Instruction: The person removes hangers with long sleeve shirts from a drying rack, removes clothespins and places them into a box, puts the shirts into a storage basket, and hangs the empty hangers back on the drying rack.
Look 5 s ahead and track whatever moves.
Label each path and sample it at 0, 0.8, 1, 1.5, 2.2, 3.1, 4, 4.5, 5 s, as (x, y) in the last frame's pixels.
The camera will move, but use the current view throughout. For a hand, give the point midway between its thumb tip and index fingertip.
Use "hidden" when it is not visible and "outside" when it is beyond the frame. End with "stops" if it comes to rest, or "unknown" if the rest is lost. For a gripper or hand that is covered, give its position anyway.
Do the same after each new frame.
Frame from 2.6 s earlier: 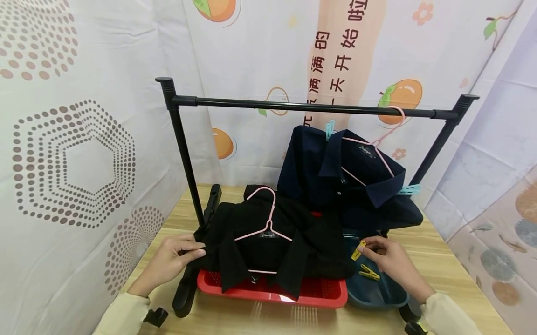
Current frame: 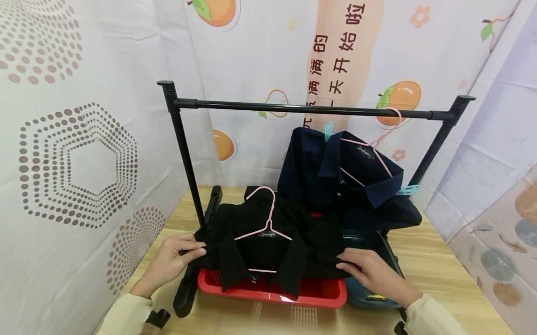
black long sleeve shirt: (273, 244) (274, 240) (275, 239) (274, 235) (274, 236) (274, 237) (273, 235) (272, 232) (272, 230)
pink wire hanger: (268, 233) (263, 231) (257, 233) (252, 230) (242, 228) (243, 230) (240, 224) stops
left hand: (202, 252) (227, 245) (237, 242) (234, 234) (220, 231) (224, 232) stops
right hand: (338, 269) (337, 260) (332, 258) (327, 253) (334, 248) (331, 236) (332, 241) (334, 242) (327, 225)

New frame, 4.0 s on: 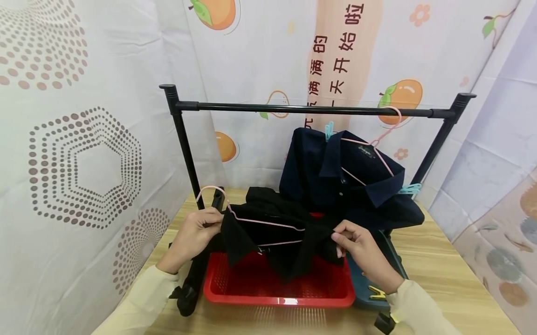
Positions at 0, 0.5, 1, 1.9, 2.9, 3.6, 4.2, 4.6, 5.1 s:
black long sleeve shirt: (274, 234) (273, 231) (273, 230) (268, 230) (267, 230) (266, 227) (260, 227) (259, 230) (260, 235)
right hand: (333, 240) (335, 241) (328, 224) (322, 224) (325, 236) (323, 230) (308, 243) (296, 249) (309, 233)

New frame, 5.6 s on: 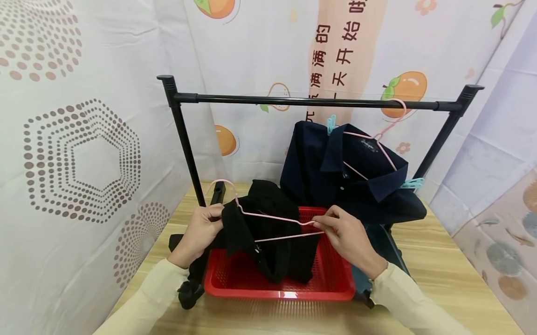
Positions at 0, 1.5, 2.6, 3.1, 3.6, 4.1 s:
pink wire hanger: (248, 216) (289, 211) (330, 207) (335, 196) (332, 195) (325, 190)
left hand: (232, 220) (238, 228) (233, 239) (232, 254) (213, 259) (204, 277)
right hand: (313, 226) (356, 229) (394, 235) (397, 231) (392, 230) (387, 227)

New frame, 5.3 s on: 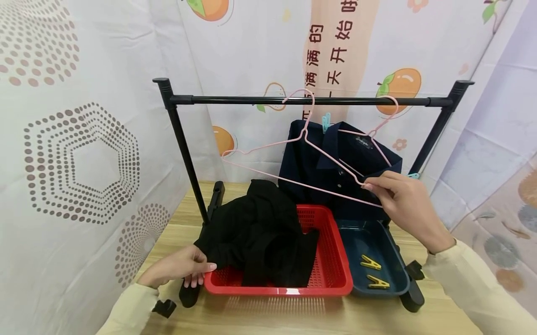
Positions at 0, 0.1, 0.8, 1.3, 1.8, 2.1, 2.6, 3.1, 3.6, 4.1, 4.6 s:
pink wire hanger: (302, 147) (300, 144) (275, 145) (277, 146) (269, 157) stops
left hand: (205, 276) (205, 277) (205, 276) (202, 274) (192, 248) (196, 250) (199, 252) (210, 218) (237, 237) (230, 205) (231, 206)
right hand: (366, 188) (364, 185) (338, 177) (333, 191) (333, 216) (319, 223) (300, 229) (291, 237) (296, 228) (292, 207) (290, 204)

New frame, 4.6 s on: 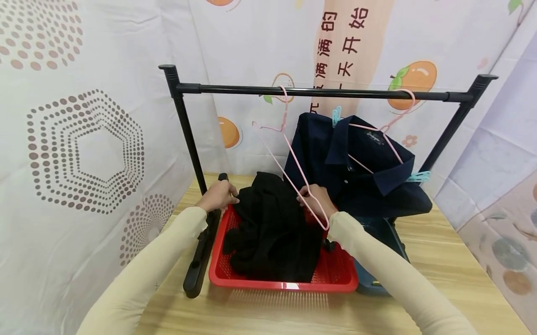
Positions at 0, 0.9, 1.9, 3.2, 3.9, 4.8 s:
black long sleeve shirt: (272, 230) (272, 224) (272, 229) (273, 221) (277, 238) (278, 244)
left hand: (236, 200) (226, 209) (238, 220) (234, 193) (239, 261) (251, 231)
right hand: (296, 199) (325, 202) (317, 233) (304, 190) (315, 268) (298, 235)

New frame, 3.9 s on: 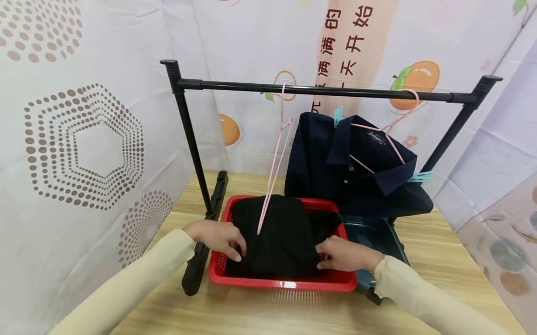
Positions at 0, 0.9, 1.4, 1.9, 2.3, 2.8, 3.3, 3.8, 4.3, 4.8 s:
black long sleeve shirt: (277, 237) (278, 244) (278, 247) stops
left hand: (239, 260) (251, 229) (250, 247) (249, 236) (228, 234) (209, 247) (209, 256) (208, 260) stops
right hand: (315, 268) (298, 235) (307, 255) (309, 245) (323, 229) (337, 220) (347, 215) (358, 204) (389, 195) (418, 191)

